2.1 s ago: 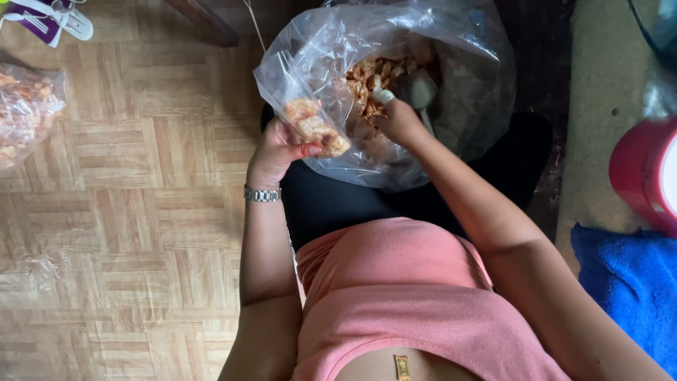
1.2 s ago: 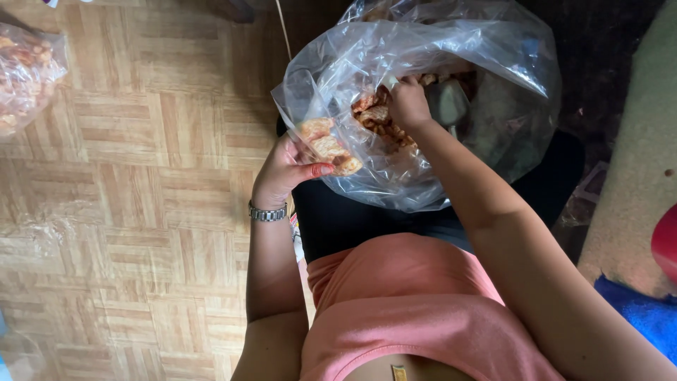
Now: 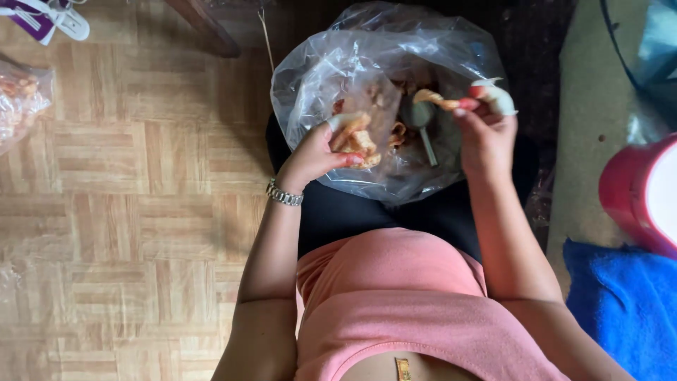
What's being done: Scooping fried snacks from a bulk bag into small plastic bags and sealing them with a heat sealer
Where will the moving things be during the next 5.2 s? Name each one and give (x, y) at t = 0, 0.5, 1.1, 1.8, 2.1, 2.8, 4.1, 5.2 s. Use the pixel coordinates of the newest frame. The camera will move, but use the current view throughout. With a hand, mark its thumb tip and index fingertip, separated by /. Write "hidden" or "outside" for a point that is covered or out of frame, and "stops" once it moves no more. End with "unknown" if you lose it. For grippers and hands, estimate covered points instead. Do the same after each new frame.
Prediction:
small clear plastic snack bag: (360, 132) (412, 177) (536, 172) outside outside outside outside outside
long fried snack piece: (436, 99) (457, 172) (553, 155) hidden hidden hidden hidden hidden
left hand: (364, 164)/(362, 122) (402, 198)/(431, 164) (497, 209)/(543, 162) outside outside outside outside outside
right hand: (452, 109)/(475, 91) (501, 168)/(515, 141) (651, 166)/outside outside outside outside outside outside

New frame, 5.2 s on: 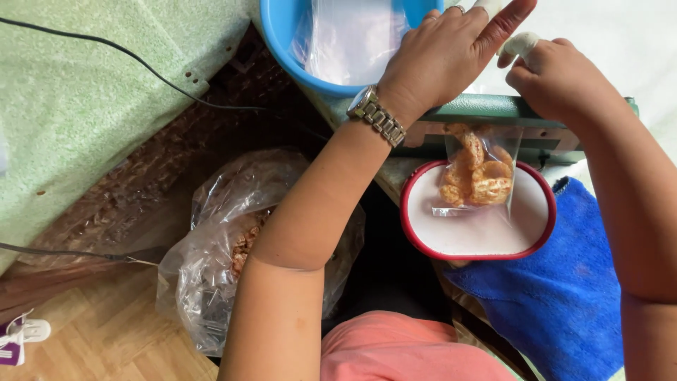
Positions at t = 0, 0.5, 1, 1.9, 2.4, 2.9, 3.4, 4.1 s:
small clear plastic snack bag: (477, 171) (477, 171) (477, 171) (486, 184) (467, 338) hidden hidden hidden
small clear plastic snack bag: hidden hidden hidden hidden hidden hidden (359, 18) (202, 287)
metal scoop: (301, 310) (301, 310) (301, 310) (301, 310) (301, 310) (301, 310) (301, 310) (293, 238)
green heat sealer with lever: (497, 119) (502, 119) (497, 110) (494, 100) (489, 94) (487, 98) (487, 92) (377, 159)
left hand: (517, 28)/(485, 40) (490, 42)/outside unknown
right hand: (521, 74)/(502, 69) (522, 69)/(505, 66) (523, 74)/(508, 62) (548, 58)/(535, 42) (545, 57)/(532, 47) (547, 59)/(532, 50) (554, 45)/(542, 40) (311, 237)/(319, 231)

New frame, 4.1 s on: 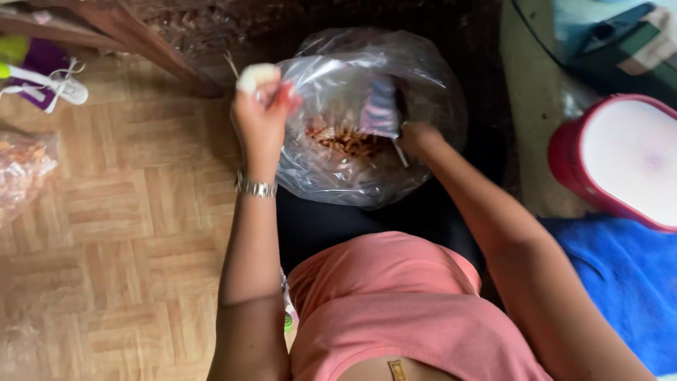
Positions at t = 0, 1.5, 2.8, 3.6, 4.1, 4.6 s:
small clear plastic snack bag: (338, 90) (273, 117) (317, 112) (366, 128) (370, 130) (376, 129)
metal scoop: (389, 125) (354, 136) (391, 109) (394, 119) (392, 122) (400, 120)
left hand: (288, 83)/(277, 73) (249, 132)/(245, 124) (314, 120)/(297, 86) (357, 115)/(354, 118) (367, 123)/(365, 116) (369, 117)/(365, 114)
right hand: (399, 137)/(405, 137) (376, 131)/(378, 134) (422, 141)/(414, 124) (437, 136)/(452, 134) (435, 134)/(444, 131) (442, 127)/(450, 129)

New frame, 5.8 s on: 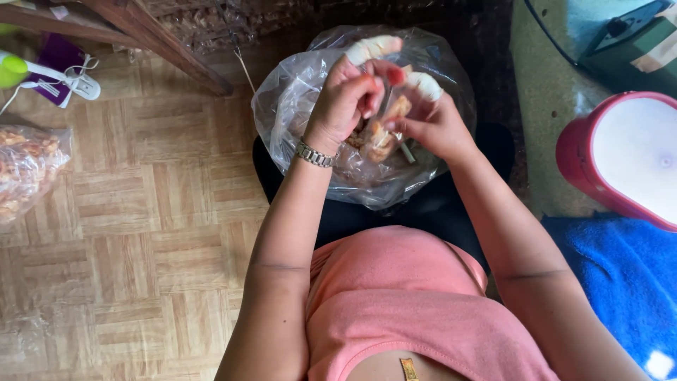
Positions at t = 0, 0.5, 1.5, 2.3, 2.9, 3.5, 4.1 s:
small clear plastic snack bag: (383, 129) (397, 115) (355, 132) (616, 99) outside outside (441, 114)
left hand: (377, 84)/(394, 45) (388, 149)/(388, 101) (349, 166)/(345, 128) (576, 156)/(610, 57) outside outside (445, 151)/(444, 93)
right hand: (388, 127)/(393, 106) (452, 102)/(469, 71) (395, 128)/(397, 102) (638, 128)/(664, 68) outside outside (470, 103)/(489, 51)

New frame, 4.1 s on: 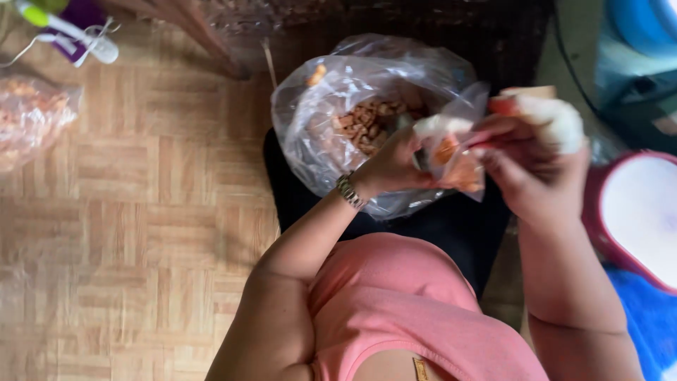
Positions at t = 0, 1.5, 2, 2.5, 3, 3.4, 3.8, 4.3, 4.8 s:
small clear plastic snack bag: (457, 153) (443, 134) outside outside outside outside outside (664, 185) (664, 185)
green heat sealer with lever: (645, 111) (645, 111) (645, 111) (645, 111) (645, 111) (645, 111) outside outside outside
left hand: (455, 187)/(463, 131) (447, 180)/(444, 120) outside outside outside outside outside outside outside
right hand: (487, 152)/(514, 107) (520, 149)/(546, 114) outside outside outside outside outside outside outside

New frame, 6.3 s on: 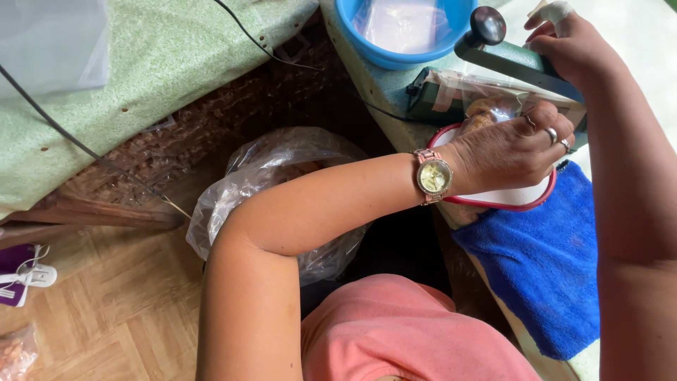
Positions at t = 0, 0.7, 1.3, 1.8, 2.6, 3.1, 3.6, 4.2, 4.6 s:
small clear plastic snack bag: (487, 114) (493, 132) (481, 117) (408, 218) hidden hidden hidden hidden hidden
small clear plastic snack bag: hidden hidden hidden hidden hidden (420, 12) (271, 172) (299, 232) (298, 231)
green heat sealer with lever: (502, 87) (513, 90) (527, 88) (514, 87) (525, 79) (518, 81) (432, 122) stops
left hand: (548, 138)/(554, 130) (489, 113)/(475, 88) (487, 134)/(459, 67) (408, 206)/(416, 192) (426, 62)/(405, 63) (400, 22)/outside (268, 165)/(249, 145) (298, 205)/(284, 168) (284, 200)/(263, 160)
right hand: (530, 47)/(525, 32) (526, 50)/(513, 43) (520, 49)/(506, 45) (521, 45)/(507, 43) (516, 49)/(507, 47) (519, 44)/(515, 43) unknown

